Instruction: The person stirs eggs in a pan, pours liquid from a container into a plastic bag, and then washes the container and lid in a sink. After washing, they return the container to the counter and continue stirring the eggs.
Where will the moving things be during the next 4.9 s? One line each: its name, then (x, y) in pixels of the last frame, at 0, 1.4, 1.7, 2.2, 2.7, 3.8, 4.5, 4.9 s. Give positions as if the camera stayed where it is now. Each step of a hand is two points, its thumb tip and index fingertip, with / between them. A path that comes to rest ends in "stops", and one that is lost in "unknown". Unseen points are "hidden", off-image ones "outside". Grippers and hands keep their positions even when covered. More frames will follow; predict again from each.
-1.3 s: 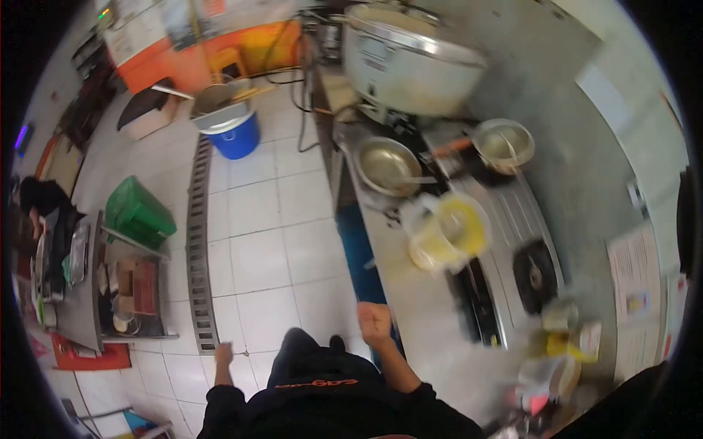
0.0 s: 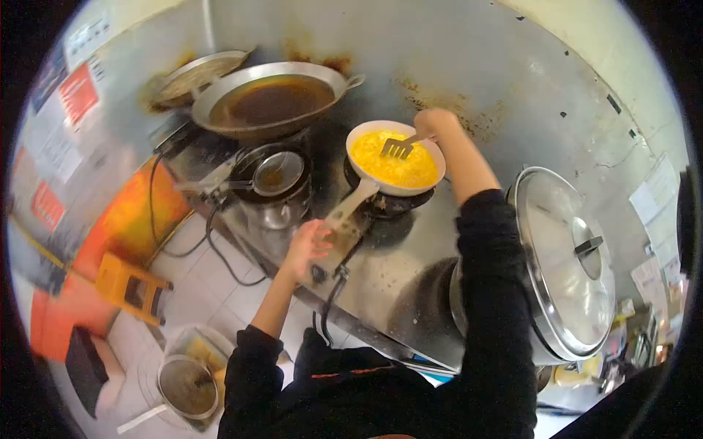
gray slotted spatula: (404, 145) (420, 126) (395, 130) (386, 140) (402, 154) (397, 154) (406, 141) (402, 125)
beige frying pan with eggs: (393, 159) (375, 136) (376, 137) (376, 139) (373, 138) (377, 140) stops
left hand: (314, 223)/(324, 225) (343, 197)/(355, 203) stops
right hand: (425, 142)/(429, 139) (443, 140)/(443, 137) (424, 150)/(422, 142) (429, 138)/(418, 135) (423, 163)/(423, 165) (436, 145)/(430, 147) (421, 157)/(422, 156) (432, 130)/(431, 130)

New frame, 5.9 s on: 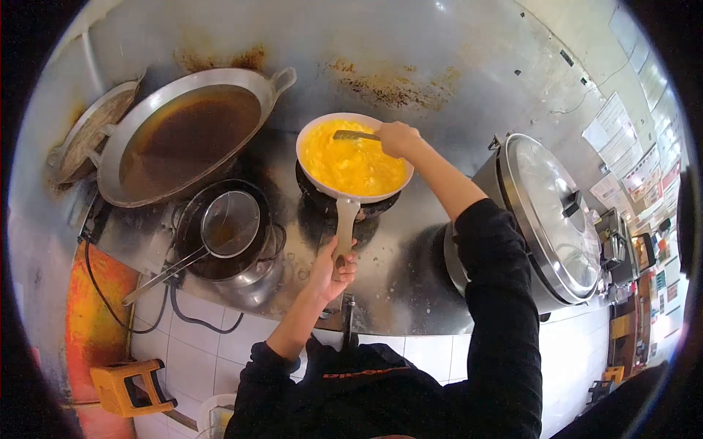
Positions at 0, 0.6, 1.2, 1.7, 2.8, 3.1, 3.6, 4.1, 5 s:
gray slotted spatula: (357, 135) (343, 177) (361, 132) (373, 127) (400, 175) (395, 151) (384, 133) (381, 127) (375, 115)
beige frying pan with eggs: (354, 160) (352, 160) (352, 160) (353, 158) (354, 159) (357, 159) (372, 161) (377, 163) (360, 160)
right hand: (387, 144)/(387, 142) (376, 192)/(378, 185) (383, 138)/(386, 137) (400, 146)/(398, 141) (420, 180)/(423, 171) (410, 161)/(412, 158) (409, 142)/(409, 142) (404, 190)/(406, 180) (403, 125)/(403, 122)

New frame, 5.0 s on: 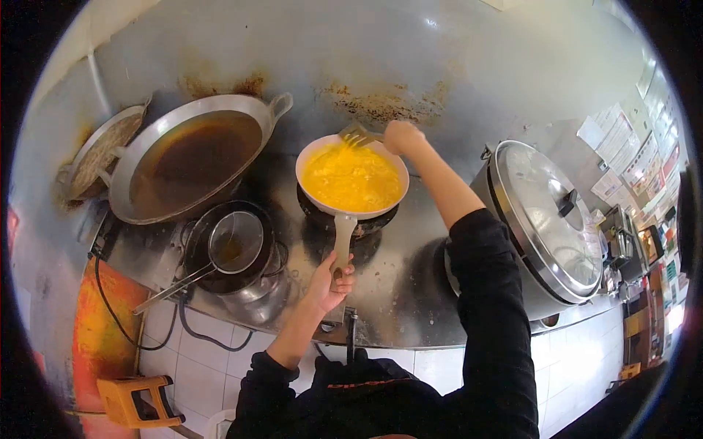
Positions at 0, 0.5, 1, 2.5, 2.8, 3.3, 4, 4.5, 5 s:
gray slotted spatula: (365, 135) (351, 148) (353, 178) (367, 171) (357, 193) (339, 179) (388, 195) (482, 239) hidden
left hand: (334, 252)/(353, 258) (335, 254)/(352, 261) (335, 253)/(351, 261) (334, 253)/(351, 260) (334, 252)/(352, 259) (333, 253)/(350, 259) (338, 279)/(354, 279) (470, 385)/(470, 390) (535, 360)/(535, 363)
right hand: (391, 142)/(392, 140) (384, 161)/(380, 152) (410, 167)/(393, 160) (387, 181)/(387, 180) (394, 196)/(391, 193) (351, 204)/(352, 196) (394, 225)/(387, 195) (489, 400)/(483, 390) (556, 370)/(553, 367)

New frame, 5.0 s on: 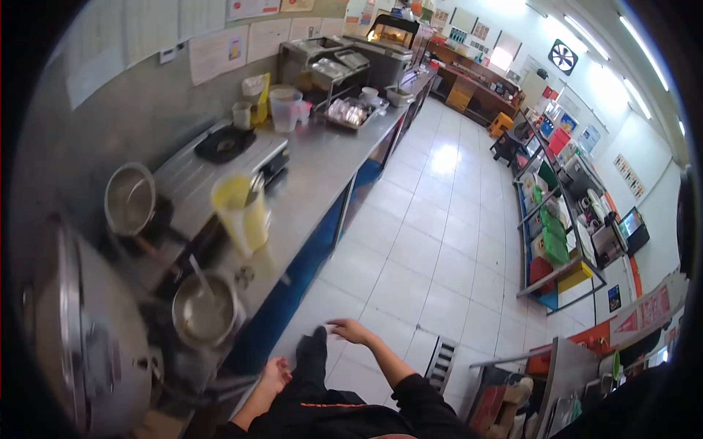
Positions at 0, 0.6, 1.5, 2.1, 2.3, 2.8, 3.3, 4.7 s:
square steel container: (400, 97) (400, 97) (399, 89) (399, 94) (400, 93) (401, 101) (419, 137) outside
square steel lid: hidden hidden (405, 92) (420, 74) (415, 69) (410, 88) (426, 121) outside
small black ladle: hidden hidden (400, 86) (398, 91) (397, 85) (393, 91) (398, 127) outside
left hand: (279, 357)/(284, 359) (410, 159)/(413, 162) (397, 93)/(395, 96) (392, 93)/(393, 95) (396, 92)/(398, 93) (401, 101)/(399, 102) (426, 142)/(426, 144) outside
right hand: (331, 331)/(327, 324) (434, 293)/(431, 299) (418, 105)/(416, 108) (426, 77)/(423, 76) (424, 77)/(418, 73) (420, 96)/(417, 94) (429, 105)/(429, 105) outside

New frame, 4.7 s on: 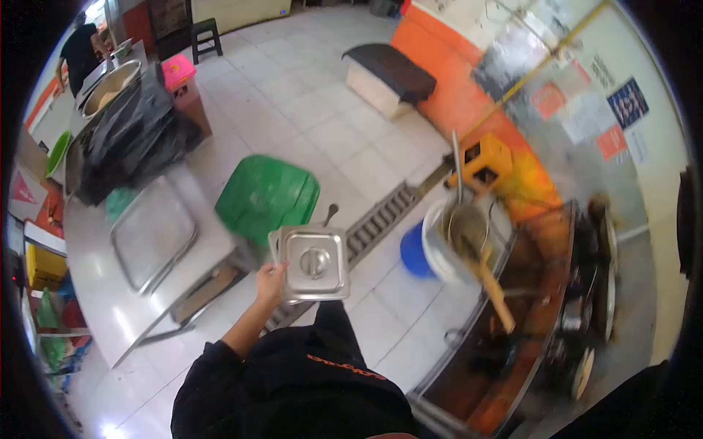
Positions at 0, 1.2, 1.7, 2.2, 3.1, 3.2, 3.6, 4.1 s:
square steel container: (305, 264) (326, 15) outside outside outside outside outside outside
square steel lid: (314, 263) (329, 11) outside outside outside outside outside outside
small black ladle: (331, 214) (324, 8) outside outside outside outside outside outside
left hand: (284, 265)/(284, 271) (317, 13)/(318, 16) outside outside outside outside outside outside
right hand: (364, 367)/(363, 364) (376, 65)/(378, 68) (353, 22)/(353, 25) outside outside outside outside outside

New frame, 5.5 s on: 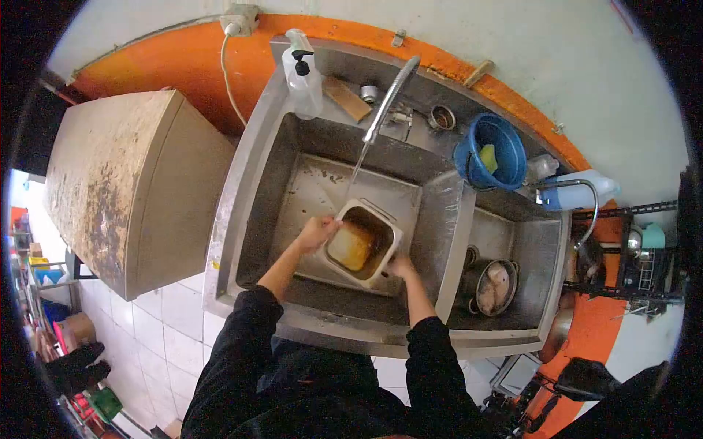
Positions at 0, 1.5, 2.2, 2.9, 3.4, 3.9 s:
square steel container: (361, 241) (325, 223) (322, 240) (333, 227) (338, 238) (352, 218)
yellow-green sponge: (488, 158) (308, 224) (323, 228) (318, 216) (321, 225) (336, 234)
left hand: (339, 225)/(336, 230) (296, 230)/(297, 228) (305, 226)/(313, 216) (307, 216)/(306, 213) (317, 233)/(315, 228) (329, 213)/(325, 204)
right hand: (385, 260)/(387, 252) (299, 234)/(300, 227) (314, 238)/(317, 234) (320, 209)/(311, 210) (340, 211)/(320, 210) (320, 241)/(329, 233)

